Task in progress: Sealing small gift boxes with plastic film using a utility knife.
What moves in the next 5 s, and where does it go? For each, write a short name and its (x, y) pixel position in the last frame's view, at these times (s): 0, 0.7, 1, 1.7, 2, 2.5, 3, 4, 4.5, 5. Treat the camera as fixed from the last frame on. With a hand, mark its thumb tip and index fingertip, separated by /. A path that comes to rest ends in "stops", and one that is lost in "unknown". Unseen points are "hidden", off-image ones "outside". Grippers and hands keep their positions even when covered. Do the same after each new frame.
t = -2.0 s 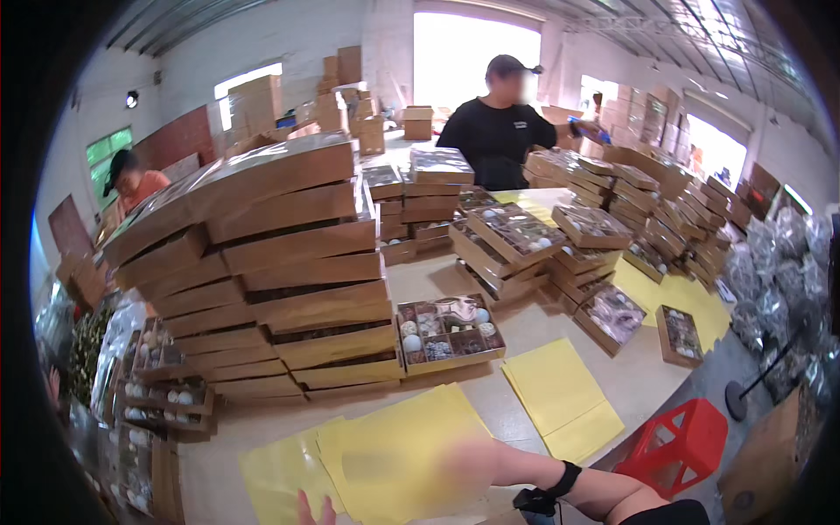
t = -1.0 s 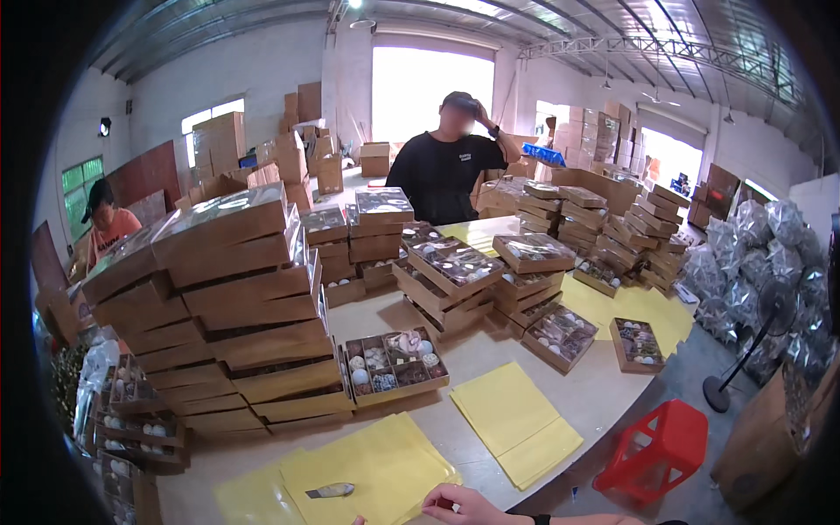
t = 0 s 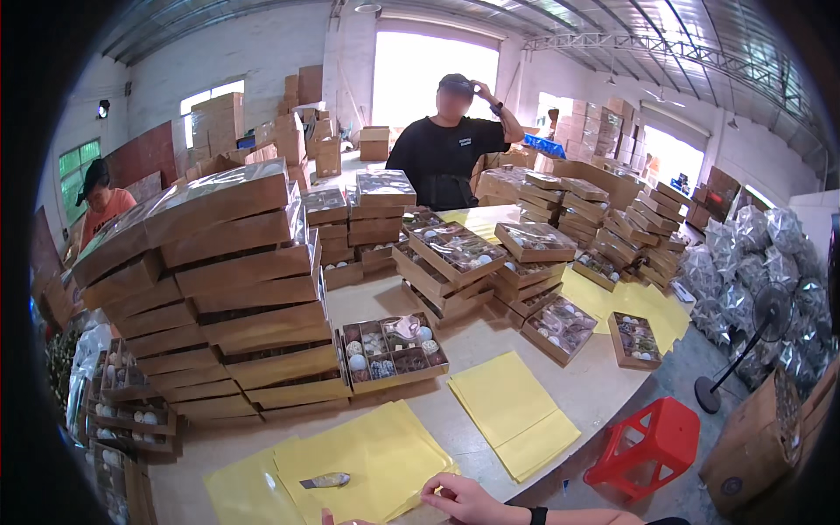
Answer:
brown gift box with clear lid: (417, 517) outside outside outside outside outside outside outside outside outside
left hand: outside outside/(354, 512) outside/(356, 514) outside/(355, 514) outside/(343, 502) outside/(336, 508) outside/(339, 509) outside/(344, 501) outside/(312, 490) outside/(322, 499)
right hand: (426, 502)/(425, 497) outside outside/(406, 523) outside outside/(429, 520) outside outside/(406, 497) outside outside outside

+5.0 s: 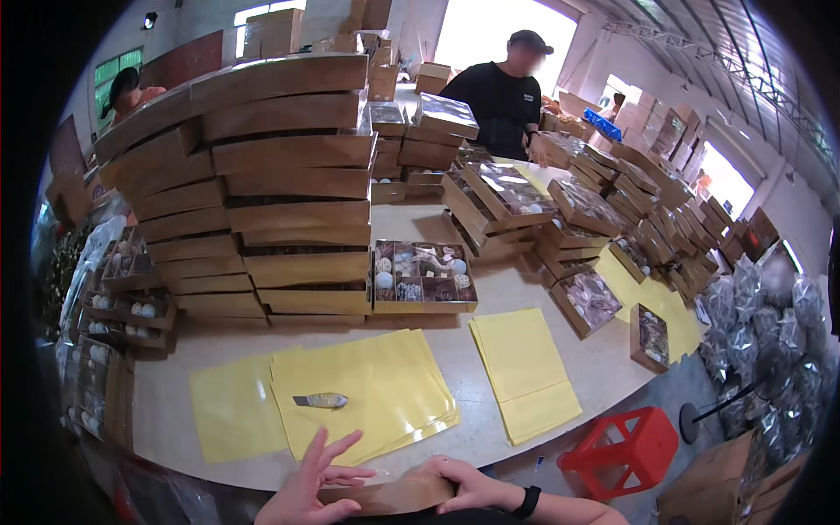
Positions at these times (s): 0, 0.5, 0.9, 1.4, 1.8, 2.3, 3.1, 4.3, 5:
brown gift box with clear lid: (387, 496) (417, 475) (413, 488) stops
left hand: (362, 512)/(318, 424) (334, 463)/(311, 393) (337, 445)/(307, 382) (336, 446)/(289, 382) (331, 449)/(264, 385) (336, 518)/(278, 441) (384, 514)/(363, 434) (389, 452)/(383, 398) (402, 446)/(383, 377)
right hand: (431, 514)/(416, 477) (400, 470)/(377, 428) (389, 466)/(370, 438) (381, 456)/(376, 441) (390, 444)/(391, 438) (430, 434)/(432, 429) (465, 441)/(464, 431) (416, 462)/(411, 455) (427, 455)/(418, 452)

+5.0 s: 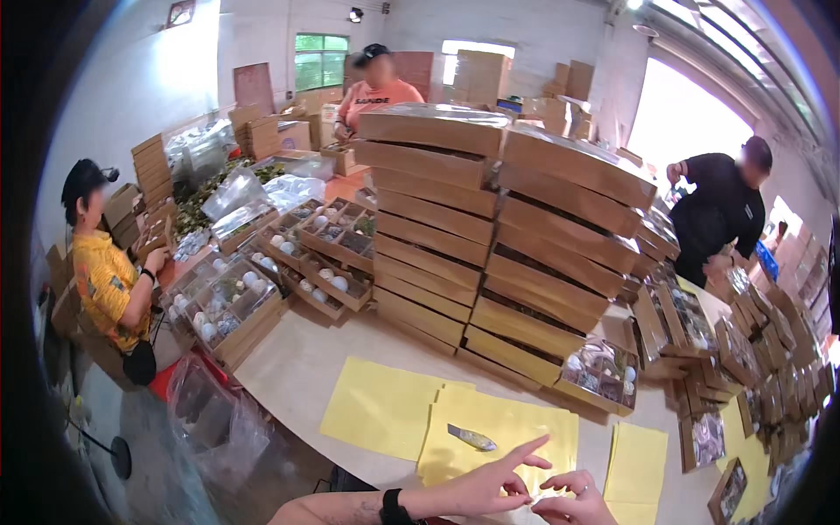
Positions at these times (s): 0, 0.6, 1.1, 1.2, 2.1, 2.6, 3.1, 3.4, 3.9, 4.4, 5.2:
clear round sticker: hidden (536, 499) (544, 509) (544, 510) (551, 488) (453, 464) (449, 459) (447, 457) stops
clear round sticker: hidden hidden (576, 401) (577, 399) (483, 360) hidden hidden hidden (422, 455) (542, 457) (576, 456)
clear round sticker: hidden hidden (580, 461) (585, 462) (512, 402) hidden hidden hidden (445, 434) (545, 498) hidden
left hand: (526, 497)/(544, 439) (522, 499)/(538, 429) (536, 498)/(565, 415) (536, 496)/(565, 414) (502, 444)/(481, 368) (366, 429)/(355, 390) (376, 438)/(368, 404) (378, 439)/(369, 402) (413, 467)/(435, 443) (505, 522)/(557, 472) (544, 511)/(557, 466)
right hand: (541, 513)/(540, 507) (539, 521)/(528, 512) (559, 515)/outside (558, 514)/outside (561, 494)/(562, 491) (457, 457)/(457, 454) (436, 451)/(437, 449) (433, 440)/(440, 436) (555, 516)/(545, 490) outside outside/(543, 524)

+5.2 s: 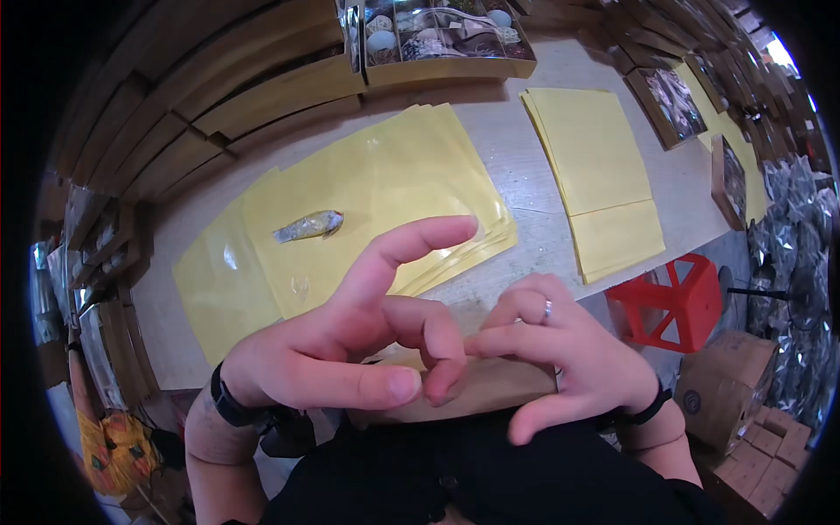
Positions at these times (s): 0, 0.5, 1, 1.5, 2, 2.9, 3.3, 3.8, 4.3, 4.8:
brown gift box with clear lid: (466, 385) (454, 384) (454, 384) (454, 384) (466, 382) (442, 361) (437, 352) (437, 332) (472, 340) (436, 364)
clear round sticker: (446, 197) (376, 196) (324, 201) (259, 221) (412, 326) hidden hidden hidden hidden hidden
clear round sticker: hidden hidden (400, 376) (410, 247) (443, 234) hidden hidden hidden hidden hidden
left hand: (420, 387)/(436, 225) (356, 412)/(366, 206) (337, 410)/(338, 230) (327, 430)/(288, 221) (424, 433)/(418, 327) (444, 409)/(396, 273) (444, 392)/(389, 260) (454, 376)/(384, 240) (353, 293)/(349, 255) (322, 373)/(322, 346)
right hand: (496, 439)/(475, 353) (459, 405)/(433, 367) (410, 384)/(399, 346) (423, 252)/(445, 231) (473, 230)/(499, 222) (455, 362)/(451, 299) (467, 349)/(446, 328) (461, 329)/(452, 319) (485, 372)/(513, 323) (495, 398)/(503, 319)

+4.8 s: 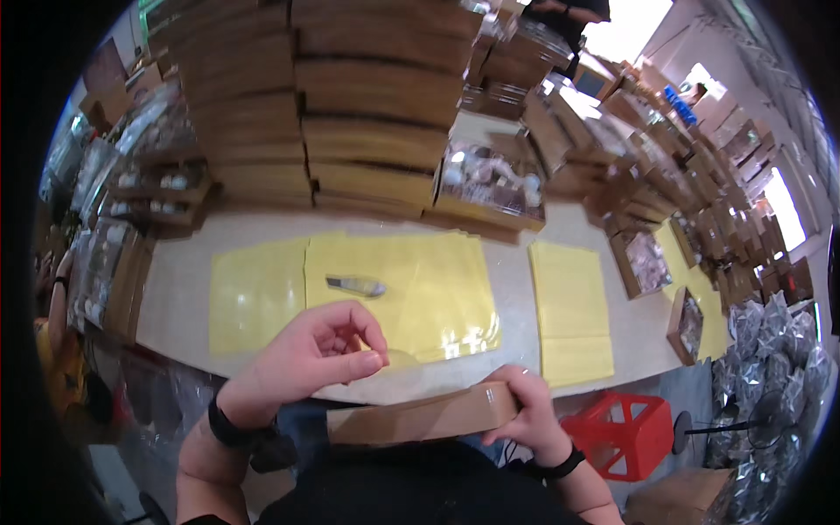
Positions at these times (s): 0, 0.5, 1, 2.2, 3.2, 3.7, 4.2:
brown gift box with clear lid: (423, 415) (424, 426) (434, 403) (396, 382) (436, 389) (394, 403) (404, 405)
left hand: (380, 363)/(378, 352) (399, 419)/(390, 397) (401, 437)/(378, 331) (375, 417)/(359, 381) (351, 396)/(349, 374) (363, 427)/(352, 396) (381, 445)/(384, 422)
right hand: (467, 444)/(484, 387) (474, 459)/(486, 395) (480, 436)/(496, 385) (429, 420)/(444, 388) (474, 423)/(471, 396) (458, 437)/(464, 385) (440, 442)/(426, 404)

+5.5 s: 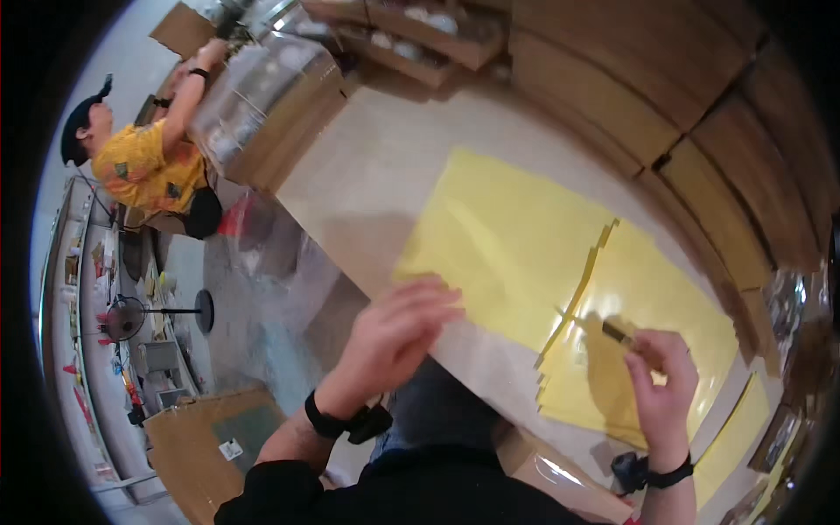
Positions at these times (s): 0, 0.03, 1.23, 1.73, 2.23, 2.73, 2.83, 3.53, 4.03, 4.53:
brown gift box with clear lid: (558, 479) (558, 479) (558, 479) (558, 479) (558, 479) (558, 479) (558, 479) (532, 480) (537, 484) (522, 471)
small utility knife: (630, 341) (624, 336) (493, 277) (456, 302) (507, 263) (512, 257) (513, 261) (547, 278) stops
yellow sticker backing sheet: (505, 243) (505, 243) (495, 255) (496, 250) (510, 255) stops
left hand: (432, 326)/(455, 312) (421, 315)/(443, 295) (444, 296)/(438, 250) (435, 307)/(433, 243) (452, 270)/(461, 231) (435, 283)/(436, 263) (410, 280)/(405, 263) (492, 478)/(504, 409) (553, 499)/(558, 469) (571, 478)/(575, 430)
right hand: (625, 362)/(637, 340) (624, 360)/(636, 334) (518, 298)/(508, 277) (497, 322)/(470, 308) (539, 278)/(524, 256) (536, 278)/(521, 255) (530, 278)/(521, 259) outside/(589, 487) outside/(592, 496) outside/(579, 498)

